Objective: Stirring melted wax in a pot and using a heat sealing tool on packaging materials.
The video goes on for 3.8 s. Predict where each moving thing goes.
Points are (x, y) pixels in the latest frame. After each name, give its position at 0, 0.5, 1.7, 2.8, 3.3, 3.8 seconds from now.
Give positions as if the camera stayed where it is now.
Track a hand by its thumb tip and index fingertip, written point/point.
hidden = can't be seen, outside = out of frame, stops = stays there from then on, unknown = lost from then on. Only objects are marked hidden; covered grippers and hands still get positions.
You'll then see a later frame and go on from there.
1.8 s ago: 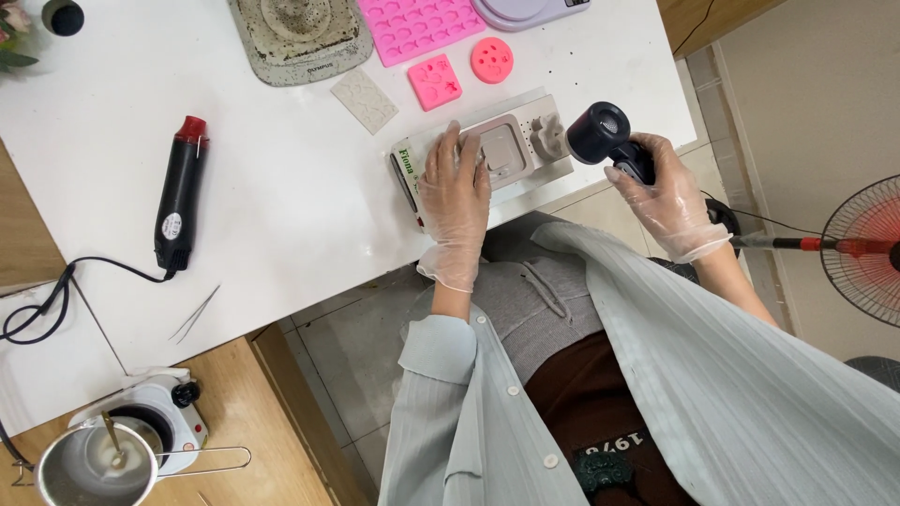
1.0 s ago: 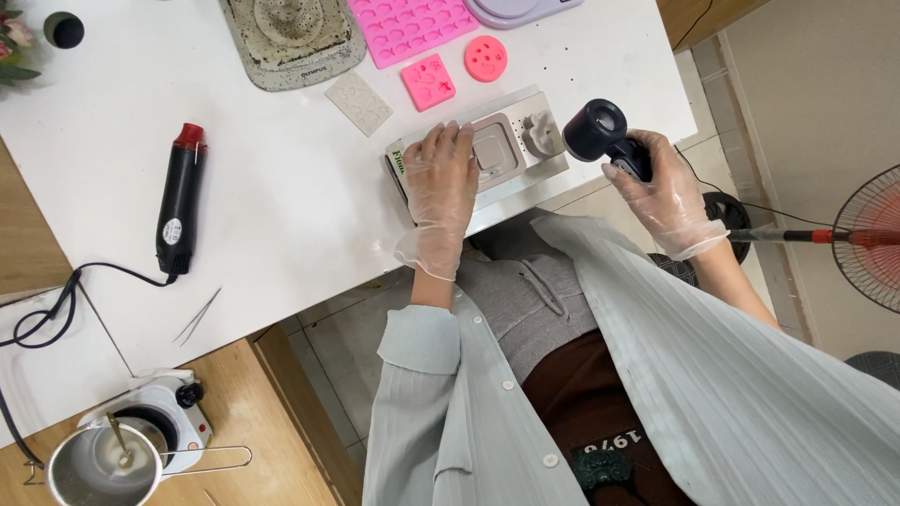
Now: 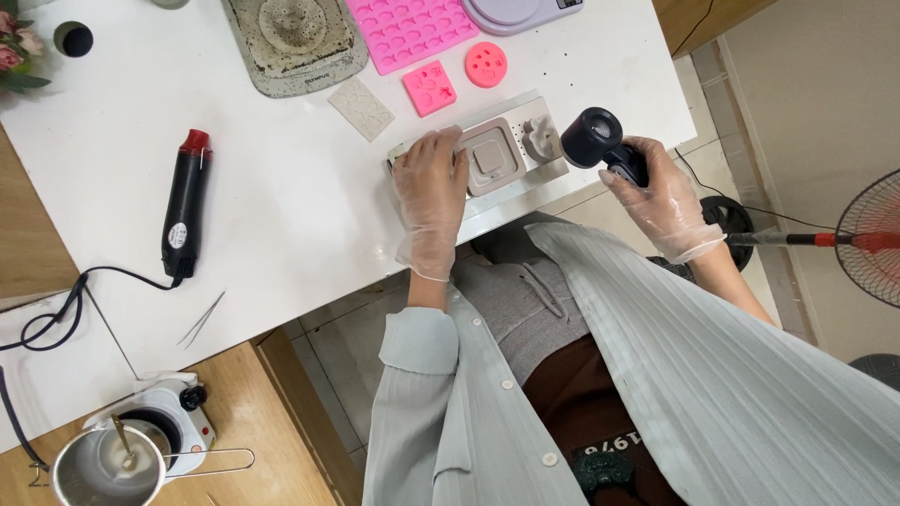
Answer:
dark handheld mini fan: (602, 145) (610, 145) (577, 101) (560, 158) (546, 164) (565, 143)
left hand: (462, 154)/(456, 132) (337, 233)/(332, 222) (41, 495)/(37, 479) (362, 248)/(298, 212) (527, 208)/(496, 135) (551, 189)/(506, 110)
right hand: (603, 176)/(628, 146) (607, 180)/(627, 148) (591, 134)/(611, 106) (566, 191)/(584, 148) (553, 193)/(564, 152) (583, 168)/(578, 132)

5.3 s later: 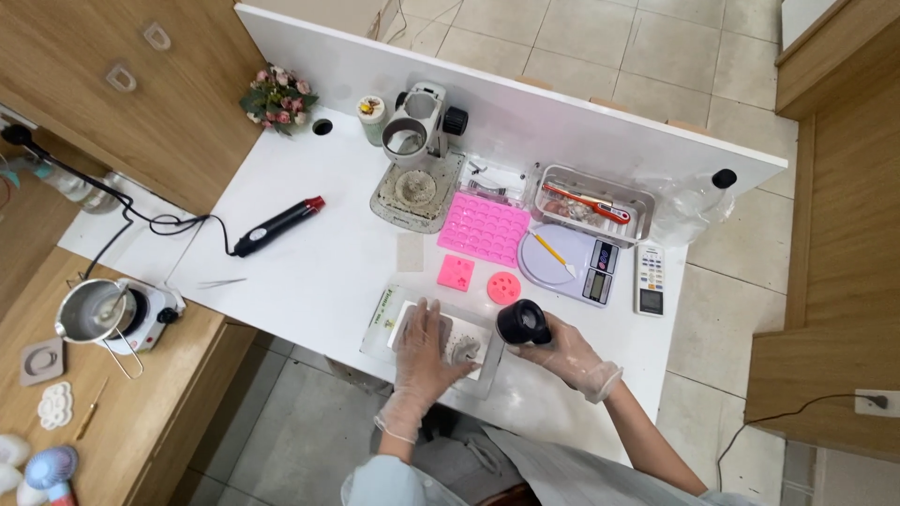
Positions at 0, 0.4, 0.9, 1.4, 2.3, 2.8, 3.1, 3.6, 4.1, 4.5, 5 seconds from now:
dark handheld mini fan: (526, 325) (530, 327) (489, 336) (482, 348) (478, 366) (461, 358) (462, 355) (467, 366) (469, 375) (471, 377) (476, 371)
left hand: (475, 369)/(434, 302) (475, 372)/(439, 303) (461, 385)/(455, 316) (458, 386)/(462, 314) (410, 370)/(418, 299) (434, 385)/(448, 310) (440, 380)/(453, 326) (446, 381)/(460, 336) (444, 384)/(462, 338) (447, 386)/(461, 341) (451, 384)/(466, 338)
right hand: (519, 355)/(524, 323) (527, 320)/(528, 343) (478, 356)/(490, 327) (470, 370)/(489, 338) (463, 385)/(486, 360) (444, 368)/(469, 347) (441, 364)/(480, 336) (442, 375)/(486, 354) (442, 383)/(488, 359) (443, 384)/(489, 361) (451, 377)/(493, 356)

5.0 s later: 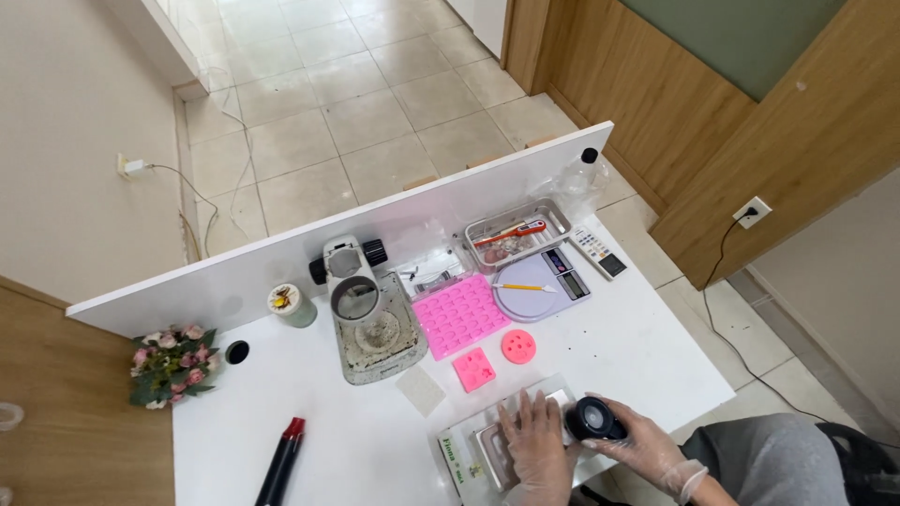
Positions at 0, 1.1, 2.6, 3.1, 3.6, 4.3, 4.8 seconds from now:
dark handheld mini fan: (596, 422) (628, 432) (600, 408) (598, 397) (612, 411) (609, 409) (602, 407)
left hand: (580, 454)/(549, 403) (583, 448)/(550, 402) (581, 455)/(537, 408) (612, 431)/(557, 394) (608, 459)/(558, 435) (602, 453)/(548, 428) (600, 454)/(546, 425)
right hand: (589, 447)/(590, 396) (621, 456)/(621, 408) (600, 430)/(594, 389) (595, 417)/(587, 394) (610, 416)/(603, 415) (608, 410)/(605, 417) (598, 406)/(594, 415)

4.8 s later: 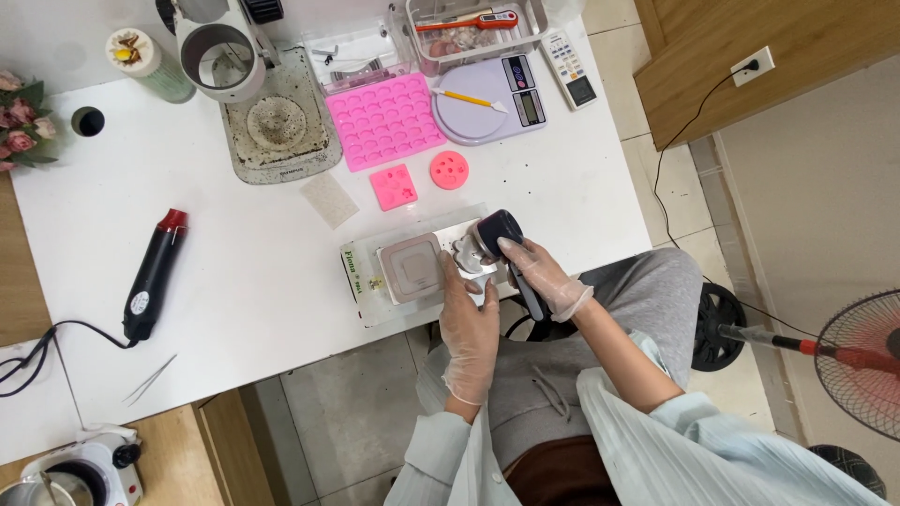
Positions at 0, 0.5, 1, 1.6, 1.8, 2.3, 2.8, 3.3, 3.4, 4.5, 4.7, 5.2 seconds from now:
dark handheld mini fan: (506, 245) (509, 242) (521, 258) (516, 250) stops
left hand: (490, 286)/(443, 253) (494, 295)/(451, 261) (497, 298)/(457, 265) stops
right hand: (502, 243)/(498, 251) (504, 244)/(500, 251) (524, 256)/(512, 270) (522, 247)/(512, 276) (515, 241)/(508, 274) (513, 241)/(511, 272) (514, 241)/(511, 273) (518, 240)/(515, 274) stops

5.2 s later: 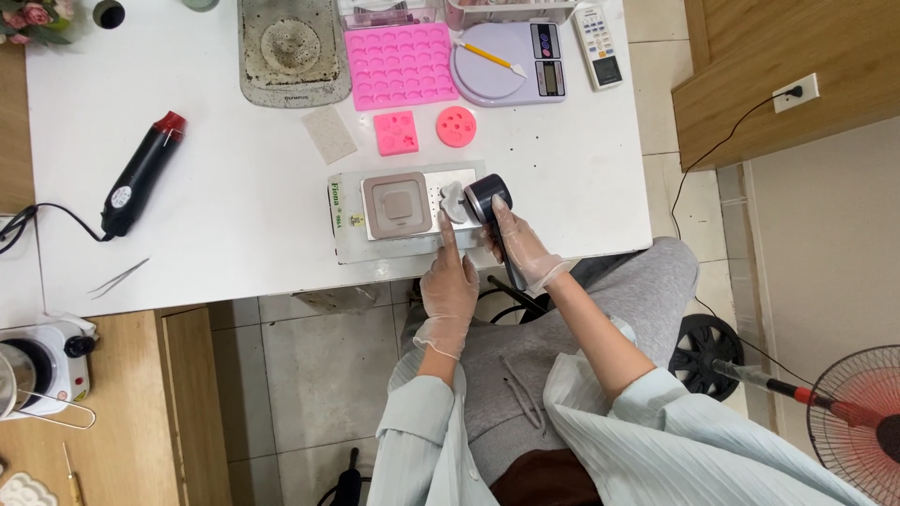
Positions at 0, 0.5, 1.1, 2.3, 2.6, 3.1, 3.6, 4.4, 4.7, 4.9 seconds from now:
left hand: (466, 260)/(435, 216) (464, 261)/(438, 216) (467, 261)/(434, 216) (470, 221)/(453, 182) (466, 223)/(458, 182) (467, 229)/(445, 182) (480, 254)/(447, 207) (475, 248)/(455, 197) (479, 242)/(456, 189) (487, 223)/(459, 170)
right hand: (499, 198)/(490, 237) (500, 197)/(489, 236) (499, 197)/(487, 237) (505, 199)/(490, 243) (503, 200)/(491, 244) (506, 200)/(490, 245) (501, 201)/(494, 239) (495, 207)/(498, 210) stops

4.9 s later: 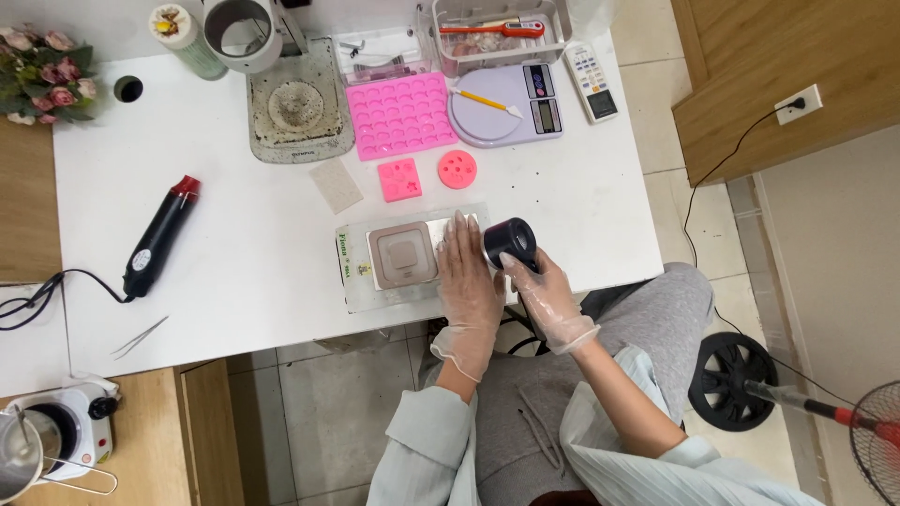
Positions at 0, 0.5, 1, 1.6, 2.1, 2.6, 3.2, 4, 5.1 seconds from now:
dark handheld mini fan: (512, 249) (503, 253) (501, 255) (500, 258) (497, 255) (500, 258) (498, 262) (490, 265) (494, 255)
left hand: (499, 271)/(469, 222) (489, 263)/(473, 219) (492, 268)/(464, 219) (490, 272)/(466, 221) (493, 281)/(463, 222) (495, 299)/(462, 258) (497, 302)/(469, 264) (491, 297)/(469, 256) (487, 297)/(468, 258)
right hand: (505, 259)/(507, 259) (494, 269)/(502, 256) (494, 271)/(500, 256) (492, 276)/(497, 258) (490, 274)/(494, 254) (489, 278)/(496, 260) (489, 283)/(498, 265) (478, 285)/(494, 270) (486, 271)/(494, 258)

